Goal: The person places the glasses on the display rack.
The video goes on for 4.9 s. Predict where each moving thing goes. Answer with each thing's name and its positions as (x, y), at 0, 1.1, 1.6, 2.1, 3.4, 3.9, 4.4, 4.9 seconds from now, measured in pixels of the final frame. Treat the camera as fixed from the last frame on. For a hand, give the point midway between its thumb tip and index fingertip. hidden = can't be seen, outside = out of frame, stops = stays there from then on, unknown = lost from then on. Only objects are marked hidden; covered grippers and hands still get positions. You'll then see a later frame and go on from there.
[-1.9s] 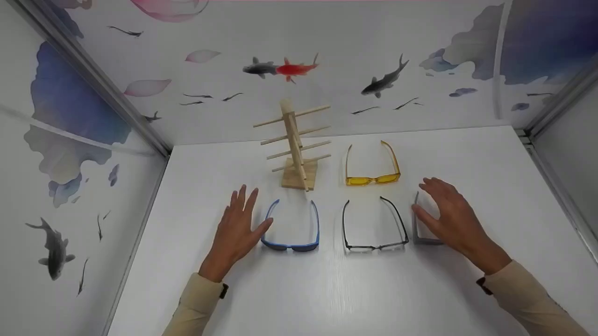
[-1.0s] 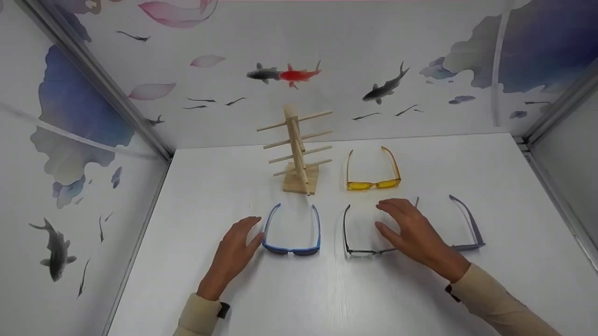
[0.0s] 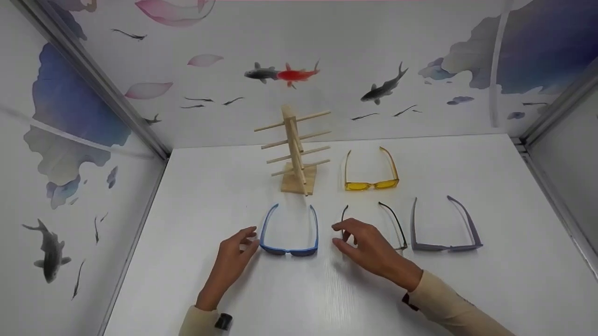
blue sunglasses: (288, 251) (288, 251) (288, 251) (292, 247) (303, 218) (302, 209) (302, 200) (305, 193)
left hand: (263, 234) (267, 236) (266, 237) (269, 231) (278, 209) (278, 201) (277, 192) (281, 187)
right hand: (336, 236) (319, 236) (319, 234) (324, 230) (331, 199) (329, 189) (328, 182) (331, 175)

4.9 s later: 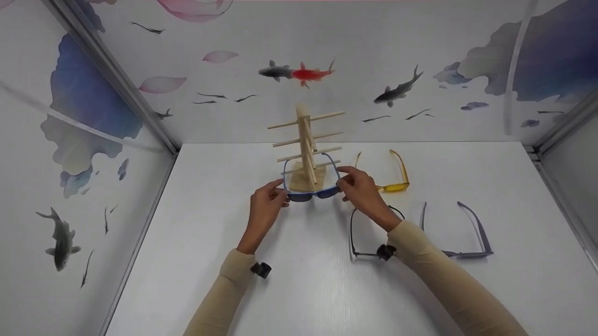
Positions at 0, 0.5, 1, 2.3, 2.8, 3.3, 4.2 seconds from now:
left hand: (291, 186) (292, 185) (291, 185) (284, 188) (287, 203) (304, 214) (339, 234)
right hand: (341, 176) (341, 174) (340, 174) (360, 182) (388, 197) (404, 213) (408, 232)

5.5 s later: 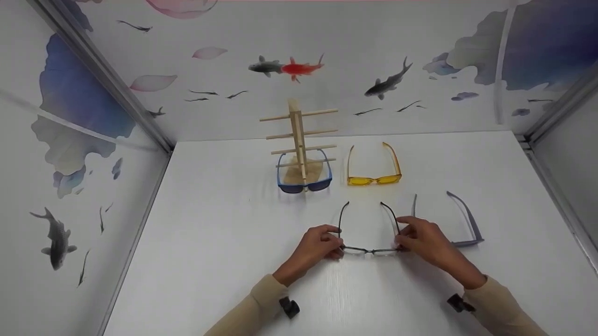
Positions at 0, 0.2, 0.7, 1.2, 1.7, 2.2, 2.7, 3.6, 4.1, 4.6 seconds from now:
black-framed glasses: (369, 251) (368, 250) (366, 249) (359, 246) (344, 243) (333, 239) (327, 232) (315, 217) (312, 202) (308, 192)
left hand: (346, 237) (345, 234) (340, 232) (332, 230) (318, 227) (307, 223) (300, 219) (287, 201) (284, 191) (280, 184)
right hand: (398, 231) (398, 231) (396, 228) (391, 225) (376, 224) (365, 218) (359, 210) (348, 194) (345, 182) (339, 176)

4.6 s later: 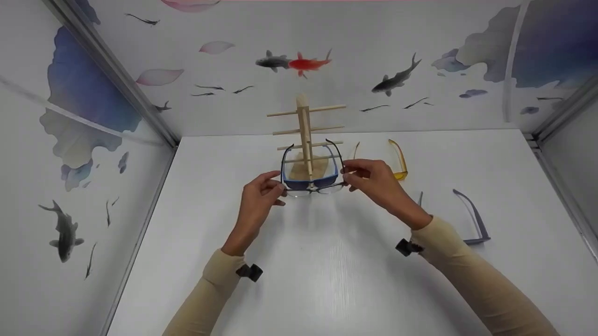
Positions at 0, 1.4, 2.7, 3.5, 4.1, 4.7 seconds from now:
black-framed glasses: (314, 189) (310, 170) stops
left hand: (287, 179) (287, 161) (280, 182) (304, 202) (328, 212) (346, 212)
right hand: (346, 172) (342, 157) (371, 171) (414, 188) (436, 197) (474, 205)

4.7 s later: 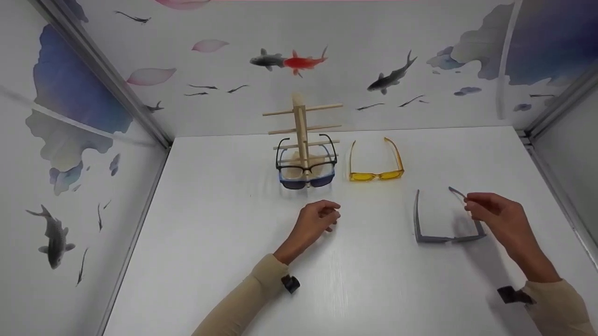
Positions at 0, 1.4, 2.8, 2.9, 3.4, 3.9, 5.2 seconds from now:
gray-framed glasses: (450, 239) (450, 239) (460, 243) (460, 244) (455, 243) (451, 244) (402, 248)
left hand: (344, 212) (396, 230) (424, 230) (423, 230) (409, 226) (401, 226) (366, 221)
right hand: (471, 202) (485, 223) (479, 224) (480, 224) (470, 223) (462, 225) (425, 224)

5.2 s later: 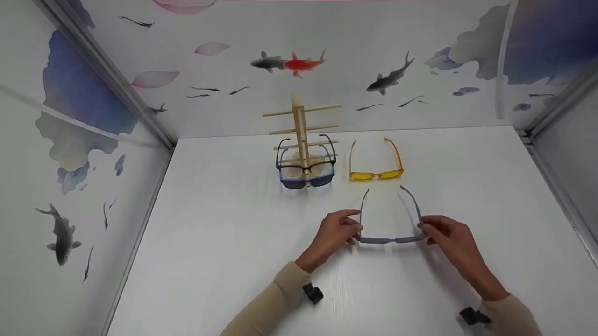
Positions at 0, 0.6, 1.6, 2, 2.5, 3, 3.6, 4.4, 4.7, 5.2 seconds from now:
gray-framed glasses: (392, 240) (381, 238) (375, 231) (377, 228) (378, 223) (375, 216) (366, 210) (346, 204) (338, 201) (328, 198)
left hand: (365, 220) (354, 216) (348, 209) (350, 205) (349, 201) (345, 194) (336, 188) (315, 182) (307, 180) (295, 178)
right hand: (424, 223) (413, 220) (408, 215) (411, 212) (412, 206) (412, 198) (403, 192) (384, 184) (376, 181) (366, 176)

